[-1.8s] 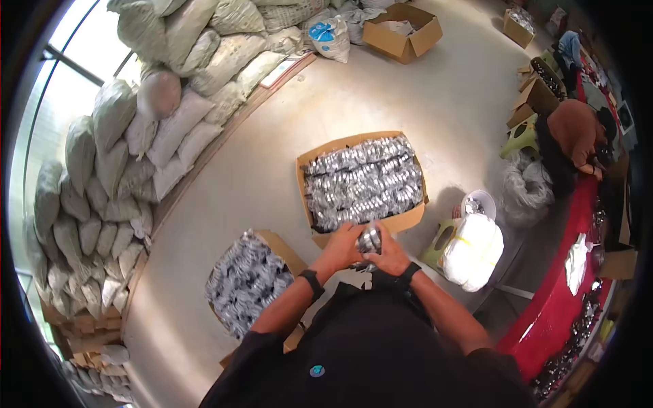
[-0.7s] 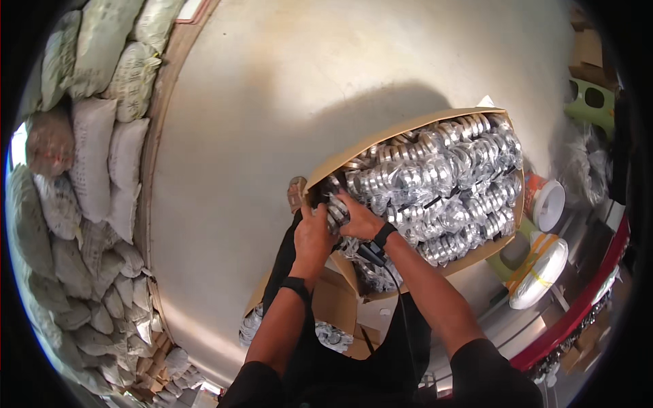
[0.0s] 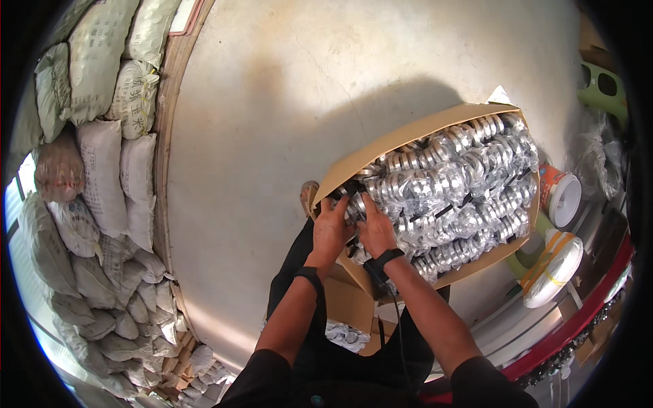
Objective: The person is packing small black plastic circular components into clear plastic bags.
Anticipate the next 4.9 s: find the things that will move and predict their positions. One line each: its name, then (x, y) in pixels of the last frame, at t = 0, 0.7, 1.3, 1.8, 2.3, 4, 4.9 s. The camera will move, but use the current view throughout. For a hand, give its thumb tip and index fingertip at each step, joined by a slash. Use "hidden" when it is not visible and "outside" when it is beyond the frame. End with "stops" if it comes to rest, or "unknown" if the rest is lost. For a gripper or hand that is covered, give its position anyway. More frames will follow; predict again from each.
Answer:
bundle of bagged round lids: (353, 207) (347, 210) (354, 223) hidden hidden hidden hidden
left hand: (349, 227)/(346, 196) (343, 236)/(335, 210) (329, 286)/(319, 272) (425, 339)/(424, 326) (391, 343)/(387, 336) (543, 332)/(544, 330) (506, 353)/(506, 346)
right hand: (362, 224)/(367, 194) (362, 218)/(367, 200) (424, 274)/(423, 261) (489, 353)/(489, 350) (425, 388)/(424, 383) (423, 381)/(420, 377) (392, 375)/(390, 376)

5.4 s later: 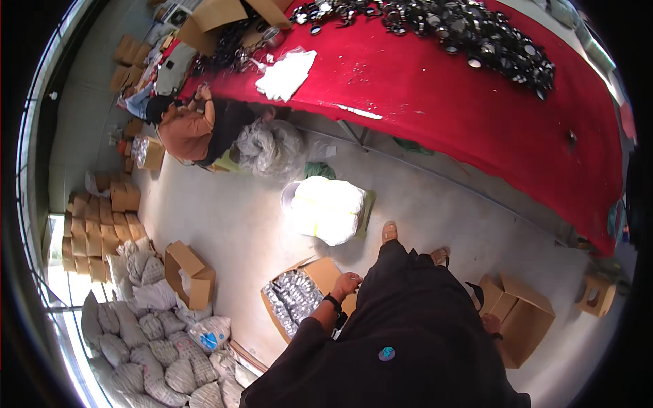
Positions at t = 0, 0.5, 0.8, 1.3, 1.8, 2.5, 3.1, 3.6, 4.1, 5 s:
left hand: (363, 278)/(361, 280) (345, 255)/(326, 247) (324, 212)/(306, 210) (319, 207)/(306, 206) (320, 207)/(306, 206) (317, 237)/(322, 242) (328, 238)/(338, 245) (365, 242)/(364, 246) (350, 267)/(351, 272) (351, 175)/(348, 176)
right hand: (482, 315)/(481, 315) (487, 271)/(487, 268) (479, 164)/(486, 152) (472, 130)/(479, 119) (472, 131)/(477, 119) (468, 133)/(475, 121) (458, 132)/(466, 122) (460, 132)/(469, 122) (477, 221)/(481, 219) (488, 169)/(488, 172)

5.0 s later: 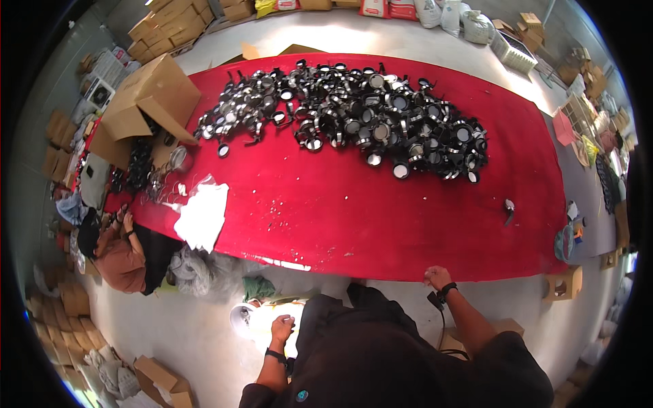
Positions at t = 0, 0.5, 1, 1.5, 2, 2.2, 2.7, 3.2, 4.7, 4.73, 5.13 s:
heap of black and silver lids: (352, 114) (352, 114) (352, 114) (384, 131) (359, 133) (355, 127) (327, 122) (294, 124) (308, 120) stops
black round lid with handle: hidden hidden hidden hidden hidden hidden hidden hidden (333, 143) (325, 141) (365, 223)
left hand: (293, 317)/(291, 316) (279, 254)/(275, 250) (283, 240)/(277, 234) (303, 146)/(285, 139) (325, 174)/(316, 170) (365, 198)/(353, 192) (328, 185)/(339, 187) (280, 173)/(292, 175) (326, 176)/(317, 165) (323, 178)/(312, 165) (268, 234)/(265, 220)
right hand: (425, 275)/(425, 276) (451, 264)/(452, 264) (502, 225)/(520, 220) (495, 176)/(493, 173) (425, 180)/(423, 176) (406, 160)/(404, 161) (339, 154)/(340, 147) (292, 153)/(292, 155) (326, 152)/(334, 145) (328, 153)/(336, 145) (385, 219)/(389, 219)

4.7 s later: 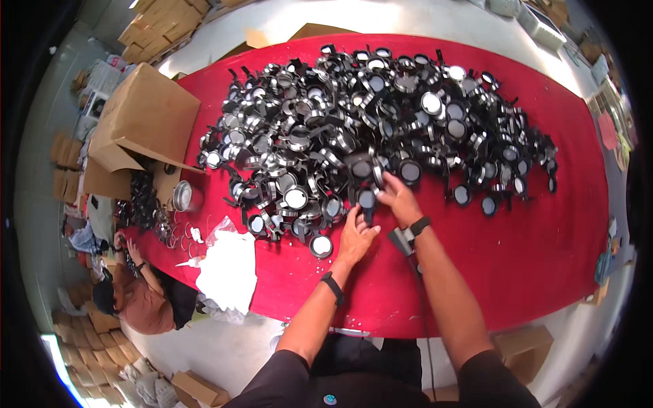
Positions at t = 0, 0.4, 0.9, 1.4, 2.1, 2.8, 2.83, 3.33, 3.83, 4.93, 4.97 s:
black round lid with handle: (379, 171) (426, 268) (366, 231) (370, 258) (386, 255) (368, 280) (368, 280) (350, 290) (348, 287) (339, 289) (339, 289)
clear plastic bag: hidden hidden hidden hidden (218, 261) (220, 239) (220, 240) (261, 310) (312, 309) (307, 314) (307, 313)
left hand: (380, 227)/(362, 204) (313, 299)/(308, 282) (304, 316)/(298, 292) (305, 315)/(301, 291) (309, 309)/(301, 291) (231, 246)/(225, 244) (229, 247)/(224, 245) (263, 294)/(258, 295) (318, 309)/(308, 304) (318, 310)/(310, 302) (322, 311)/(316, 303)
right hand: (387, 192)/(393, 174) (450, 267)/(453, 262) (377, 245)/(385, 223) (390, 268)/(391, 258) (382, 269)/(393, 261) (362, 288)/(373, 277) (359, 290)/(372, 278) (341, 300)/(344, 292) (333, 296)/(339, 289) (326, 301)/(334, 293) (325, 301)/(333, 293)

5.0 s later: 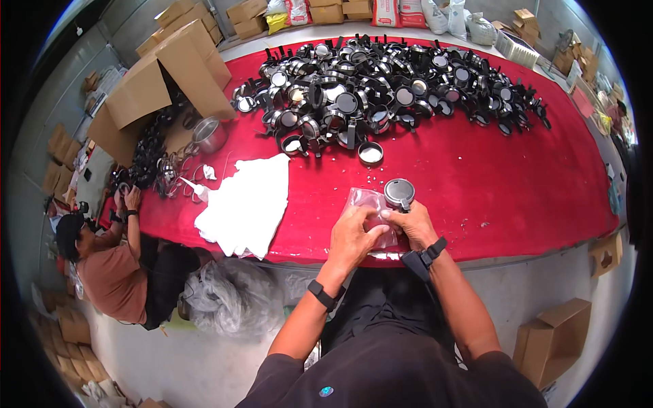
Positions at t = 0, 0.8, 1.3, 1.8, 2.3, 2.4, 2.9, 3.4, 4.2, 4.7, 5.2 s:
black round lid with handle: (399, 192) (415, 187) (408, 215) (396, 209) (404, 202) (400, 203) (403, 192) (413, 194) (473, 163) stops
clear plastic bag: (369, 213) (377, 208) (375, 209) (391, 205) (404, 199) (399, 200) (404, 198) (416, 197) (472, 165) stops
black round lid with handle: (370, 154) (370, 154) (370, 154) (370, 154) (370, 154) (370, 154) (370, 154) (370, 154) (370, 156) (387, 204) (383, 231)
left hand: (382, 225)/(373, 212) (367, 210)/(358, 203) (367, 205)/(369, 198) (370, 212)/(377, 198) (393, 222)/(400, 210) (392, 223)/(398, 211) (405, 221)/(396, 211) (425, 214)/(411, 206) (374, 177)/(371, 163) (379, 201)/(377, 205) (298, 198)/(284, 193)
right hand: (383, 214)/(389, 207) (401, 205)/(408, 194) (421, 228)/(409, 189) (406, 218)/(400, 210) (402, 224)/(419, 189) (398, 226)/(414, 188) (397, 228)/(402, 204) (442, 216)/(446, 199) (468, 168)/(487, 154) (418, 217)/(411, 173) (396, 243)/(390, 216)

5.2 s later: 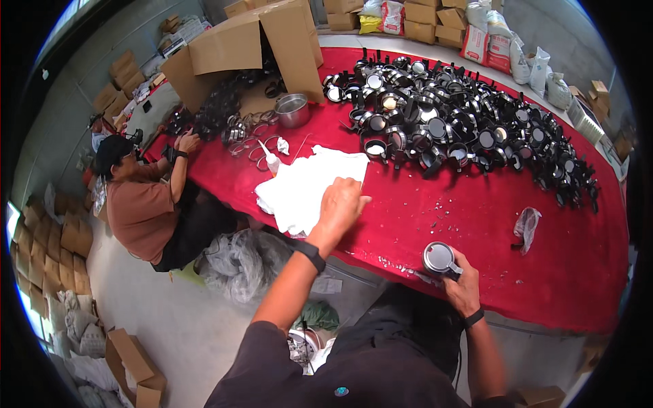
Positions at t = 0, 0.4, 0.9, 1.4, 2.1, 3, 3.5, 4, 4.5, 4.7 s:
black round lid with handle: (439, 258) (472, 258) (471, 255) (470, 251) (465, 248) (395, 189) (370, 181) (407, 186) (408, 188) (422, 192)
clear plastic bag: hidden hidden hidden hidden hidden (336, 179) (315, 147) (341, 169) (370, 199) (383, 196)
left hand: (369, 200)/(358, 191) (349, 196)/(345, 197) (349, 198)/(341, 200) (344, 192)/(337, 193) (339, 184)/(338, 181) (339, 189)/(331, 186) (301, 151)/(298, 150) (338, 169)/(329, 170) (362, 191)/(359, 196) (367, 185)/(363, 186)
right hand: (444, 272)/(448, 246) (461, 275)/(461, 270) (459, 268)/(460, 269) (459, 266)/(459, 267) (456, 261)/(454, 263) (387, 207)/(375, 206) (364, 192)/(359, 193) (396, 200)/(390, 198) (387, 204)/(392, 204) (402, 210)/(407, 208)

